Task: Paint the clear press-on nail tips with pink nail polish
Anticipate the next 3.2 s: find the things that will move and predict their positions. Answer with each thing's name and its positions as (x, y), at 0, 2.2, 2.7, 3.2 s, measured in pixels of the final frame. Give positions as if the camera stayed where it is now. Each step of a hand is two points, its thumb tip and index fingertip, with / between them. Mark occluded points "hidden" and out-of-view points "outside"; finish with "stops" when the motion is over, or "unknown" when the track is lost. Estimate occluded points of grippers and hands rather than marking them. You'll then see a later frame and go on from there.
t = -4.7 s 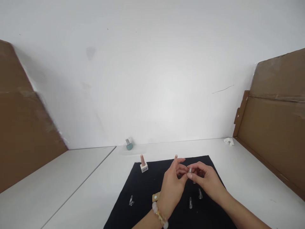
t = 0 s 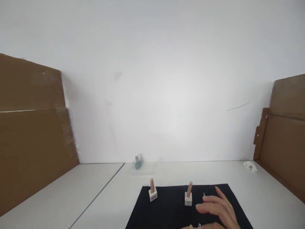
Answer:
clear press-on nail tip: hidden outside outside (178, 227)

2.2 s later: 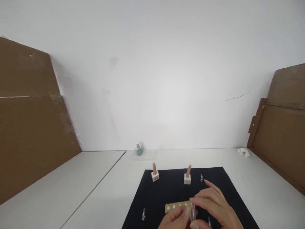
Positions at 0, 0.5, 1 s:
clear press-on nail tip: (193, 212) (184, 205) (177, 199)
right hand: (192, 219)/(191, 204) (198, 181)/(196, 165) (187, 168)/(187, 173)

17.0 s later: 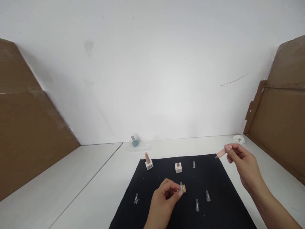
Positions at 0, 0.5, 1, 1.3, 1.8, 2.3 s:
pink nail polish brush cap: (223, 152) (220, 158) (219, 158) (218, 159) (221, 156) (219, 158)
right hand: (224, 144)/(224, 150) (221, 150)/(220, 158) (221, 150)/(221, 157) (219, 150)/(220, 157) (222, 149)/(221, 153) (220, 151)/(219, 154)

